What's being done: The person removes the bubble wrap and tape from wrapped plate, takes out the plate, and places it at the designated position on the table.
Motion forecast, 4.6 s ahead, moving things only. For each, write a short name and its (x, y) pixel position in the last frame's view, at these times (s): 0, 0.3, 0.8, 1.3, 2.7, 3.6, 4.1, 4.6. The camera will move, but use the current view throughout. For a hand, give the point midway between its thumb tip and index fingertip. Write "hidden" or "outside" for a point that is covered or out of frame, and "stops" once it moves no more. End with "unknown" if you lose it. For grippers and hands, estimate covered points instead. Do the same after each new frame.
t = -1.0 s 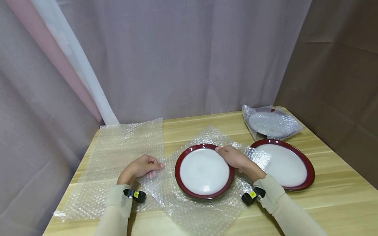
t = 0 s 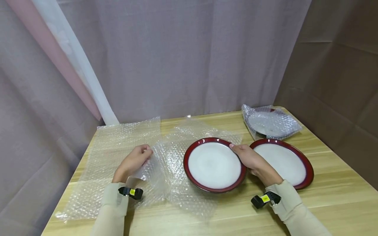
white plate with red rim: (215, 165) (216, 164) (219, 162) (229, 157) hidden hidden hidden (281, 161)
clear bubble wrap sheet: (184, 170) (183, 167) (187, 170) (191, 170) (193, 169) (190, 169) stops
left hand: (158, 154) (158, 157) (162, 163) (163, 166) (165, 161) (160, 162) (161, 165) (159, 166)
right hand: (234, 148) (235, 148) (238, 146) (249, 143) unknown

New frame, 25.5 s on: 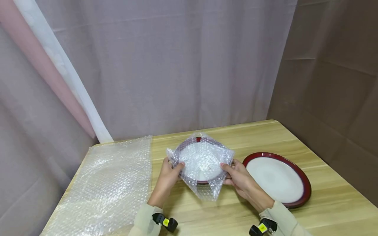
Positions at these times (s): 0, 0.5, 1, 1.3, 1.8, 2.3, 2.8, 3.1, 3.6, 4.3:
bubble-wrapped plate: (201, 162) (199, 169) (198, 172) (198, 173) (196, 174) (196, 178) (197, 178) (199, 182) (198, 194) (198, 197)
left hand: (185, 157) (182, 162) (184, 168) (187, 168) (197, 174) (198, 175) (198, 177) (198, 180) (197, 187) (198, 188)
right hand: (229, 160) (226, 166) (224, 168) (224, 168) (222, 172) (225, 183) (227, 165) (214, 167) (213, 186) (212, 190)

